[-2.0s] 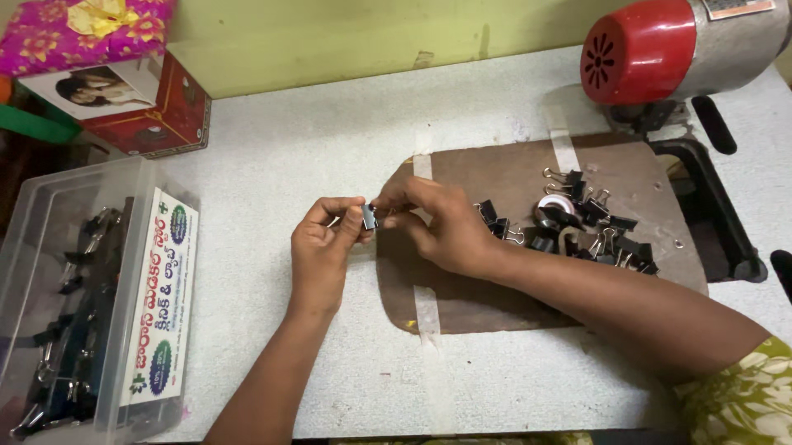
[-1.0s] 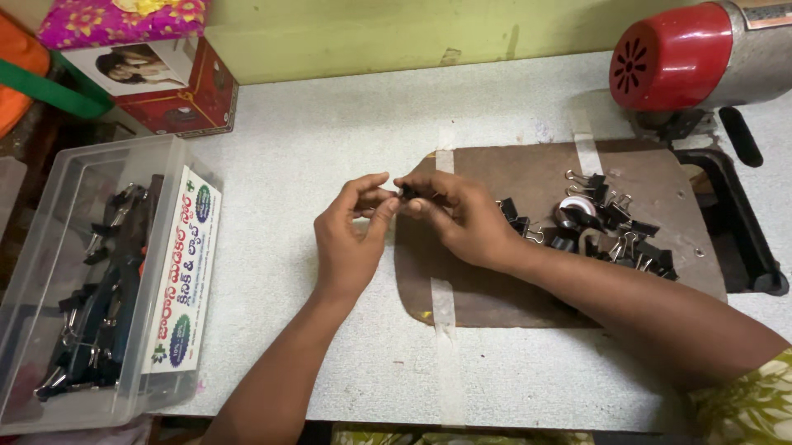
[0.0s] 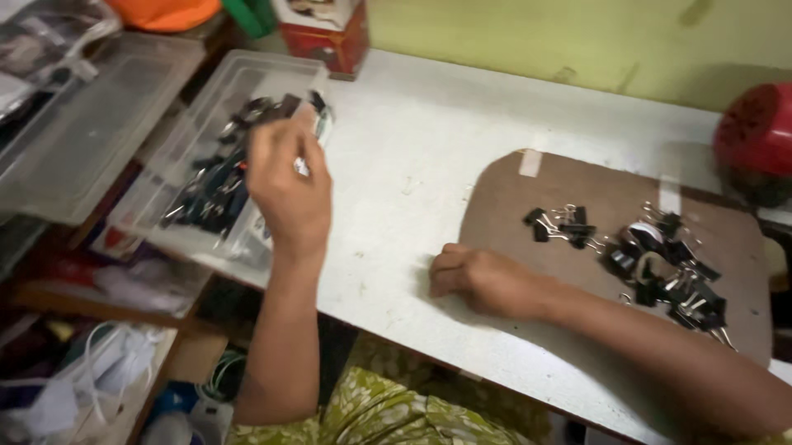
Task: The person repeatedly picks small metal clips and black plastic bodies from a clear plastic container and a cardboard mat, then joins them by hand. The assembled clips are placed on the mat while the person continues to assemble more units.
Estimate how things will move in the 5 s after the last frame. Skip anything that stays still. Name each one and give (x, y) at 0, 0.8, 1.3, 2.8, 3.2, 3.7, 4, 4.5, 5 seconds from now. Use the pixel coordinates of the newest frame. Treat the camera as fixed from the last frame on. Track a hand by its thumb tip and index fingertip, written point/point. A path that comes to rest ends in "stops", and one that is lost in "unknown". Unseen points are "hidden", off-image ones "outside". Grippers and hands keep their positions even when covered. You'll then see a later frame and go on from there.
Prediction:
small black binder clip: hidden hidden hidden (511, 185) (523, 174) (485, 180) (483, 159) (412, 114) hidden
pile of black binder clips: (662, 269) (662, 269) (662, 269) (553, 236) (551, 228) (555, 224) (560, 229) (570, 234) (570, 234)
left hand: (308, 128)/(308, 107) (282, 167)/(285, 161) (430, 204)/(435, 171) (501, 181)/(508, 172) (511, 180)/(507, 176) (490, 194)/(487, 176) (486, 172)/(486, 153) (420, 123)/(421, 99) (398, 164)/(385, 128)
right hand: (451, 291)/(428, 294) (433, 310)/(420, 309) (493, 220)/(483, 209) (522, 204)/(537, 172) (530, 184)/(542, 179) (516, 237)/(514, 224) (518, 206)/(524, 190) (523, 197)/(521, 186) (506, 194)/(502, 181)

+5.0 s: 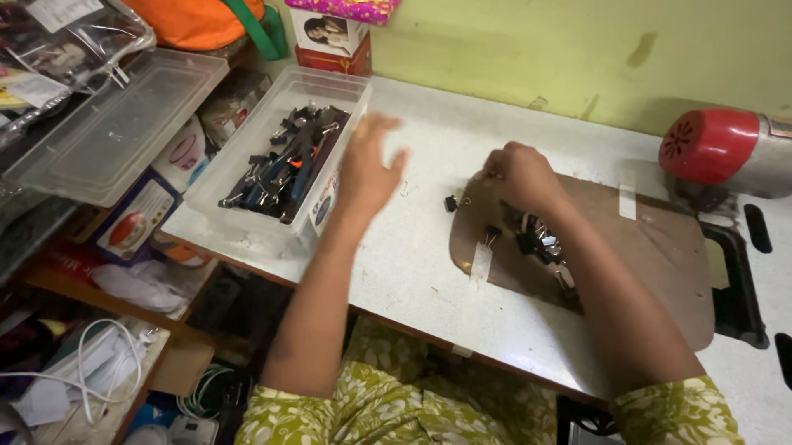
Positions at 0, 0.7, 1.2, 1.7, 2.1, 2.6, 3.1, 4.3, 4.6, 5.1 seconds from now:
small black binder clip: (452, 203) (433, 184) hidden hidden hidden hidden hidden hidden hidden hidden
small black binder clip: hidden hidden (443, 188) (452, 161) (455, 165) (478, 190) (485, 205) (467, 198) (463, 196) (384, 178)
left hand: (406, 152)/(396, 121) (437, 171)/(427, 172) (328, 66)/(305, 52) (447, 169)/(442, 167) (452, 175)/(449, 170) (468, 188)/(471, 184) (472, 197)/(479, 190) (348, 95)/(341, 97) (426, 189)/(418, 159) (380, 176)/(387, 173)
right hand: (492, 183)/(488, 173) (435, 197)/(440, 170) (436, 200)/(443, 183) (452, 164)/(453, 156) (456, 168)/(456, 158) (567, 184)/(547, 166) (547, 176)/(549, 165) (477, 229)/(477, 216) (461, 200)/(468, 196) (412, 214)/(408, 187)

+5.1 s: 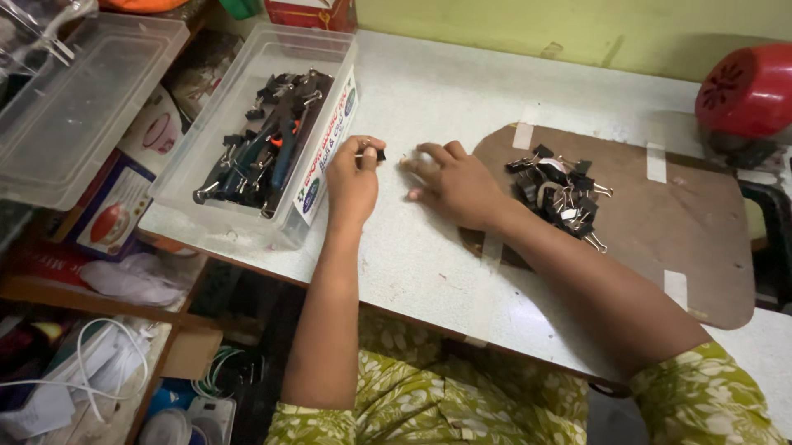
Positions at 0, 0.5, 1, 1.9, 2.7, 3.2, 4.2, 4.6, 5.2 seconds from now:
small black binder clip: (379, 155) (399, 174) (405, 171) (406, 158) (413, 184) (411, 184) (410, 183) (409, 183) (413, 169)
silver wire clip handle: (403, 164) hidden hidden hidden hidden hidden (426, 173) (426, 173) hidden
left hand: (374, 152)/(382, 148) (394, 163)/(405, 166) (402, 161)/(404, 157) (413, 162)/(413, 152) (413, 169)/(414, 170) (411, 167)/(410, 161) (408, 167)/(410, 177) (409, 166)/(409, 176) (409, 169)/(421, 156)
right hand: (412, 195)/(407, 163) (417, 186)/(430, 160) (416, 172)/(430, 158) (423, 176)/(428, 153) (420, 178)/(431, 156) (418, 179)/(432, 160) (435, 179)/(434, 159) (433, 182)/(423, 169) (437, 182)/(432, 165)

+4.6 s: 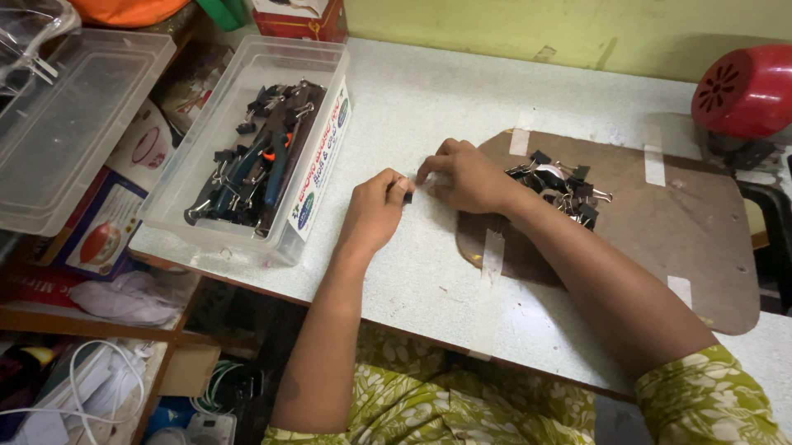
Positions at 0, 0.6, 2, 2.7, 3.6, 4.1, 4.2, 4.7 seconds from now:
small black binder clip: (407, 197) (410, 182) (409, 176) (423, 165) (452, 175) (448, 145) (447, 141) (442, 134)
silver wire clip handle: (424, 185) hidden (440, 184) (442, 182) (464, 140) (467, 118) (468, 108) hidden
left hand: (406, 180)/(407, 189) (406, 182)/(418, 169) (432, 186)/(426, 175) (432, 186)/(432, 173) (428, 170)/(434, 149) (453, 163)/(453, 137) (452, 156)/(451, 128) (444, 148)/(439, 125)
right hand: (432, 195)/(420, 181) (436, 194)/(430, 177) (454, 188)/(455, 174) (452, 189)/(458, 173) (470, 134)/(471, 136) (470, 118)/(476, 120) (472, 110)/(473, 107) (467, 109)/(451, 101)

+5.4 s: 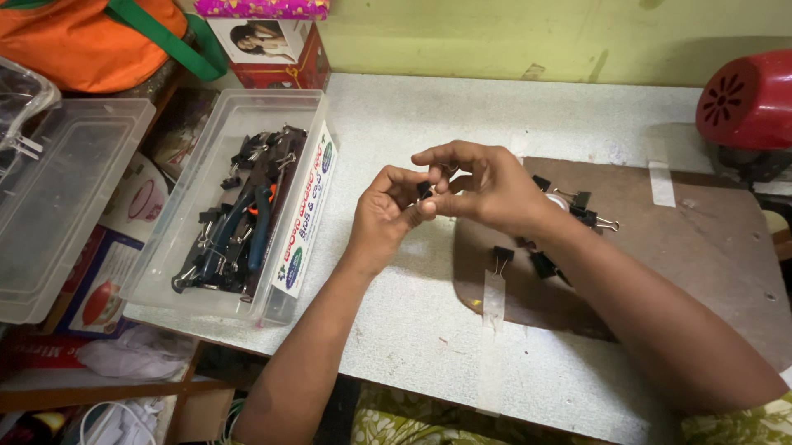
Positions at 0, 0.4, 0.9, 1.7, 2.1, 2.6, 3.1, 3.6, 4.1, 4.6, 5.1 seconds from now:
small black binder clip: (424, 189) (422, 189) (415, 188) (428, 198) (404, 176) (414, 175) (416, 175) (407, 173) stops
silver wire clip handle: hidden hidden (452, 164) (460, 171) (436, 166) (431, 175) (431, 176) (423, 178) (422, 182) (416, 181) (423, 182)
left hand: (436, 204)/(427, 183) (431, 206)/(427, 181) (414, 196)/(422, 173) (420, 201)/(438, 189) (404, 177)/(413, 162) (415, 182)/(419, 161) (419, 186)/(422, 162) (408, 180)/(411, 162) stops
right hand: (428, 211)/(421, 162) (419, 207)/(420, 158) (441, 194)/(422, 155) (441, 195)/(427, 164) (447, 172)/(431, 148) (439, 174)/(437, 171) (438, 178)/(437, 173) (429, 184)/(429, 170) (432, 191)/(430, 180) (428, 189)/(426, 182) (433, 181)/(430, 171)

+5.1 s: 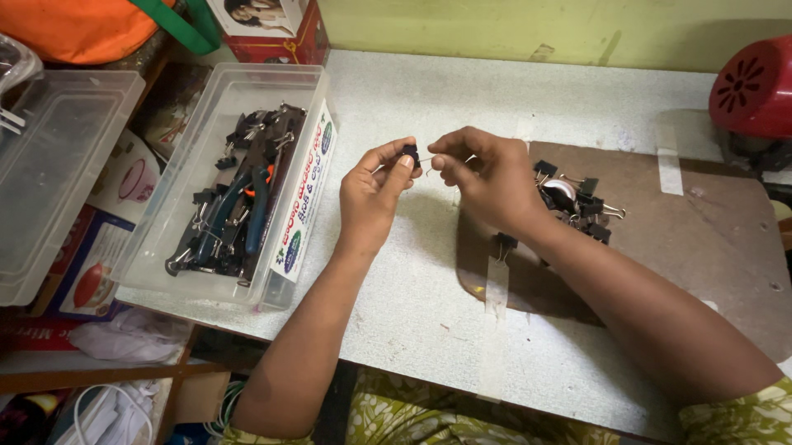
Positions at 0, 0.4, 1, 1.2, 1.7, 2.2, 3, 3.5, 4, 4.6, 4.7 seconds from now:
small black binder clip: (410, 156) (409, 156) (417, 157) (417, 157) (417, 156) (417, 156) (419, 162) (418, 163) (422, 161) (421, 167) (417, 171)
left hand: (411, 161)/(413, 144) (406, 159)/(411, 150) (418, 166)/(414, 151) (420, 167)/(415, 152) (422, 167)/(416, 151) (420, 166)/(415, 149) (417, 166)/(419, 155) (417, 168)/(418, 155) (421, 171)/(422, 158) stops
right hand: (438, 163)/(434, 153) (439, 160)/(441, 153) (444, 154)/(444, 146) (443, 154)/(441, 147) (442, 154)/(440, 146) (442, 154)/(439, 146) (437, 167)/(440, 159) (440, 168)/(437, 160) (439, 168)/(434, 154) (438, 170)/(448, 166) (433, 175)/(444, 170)

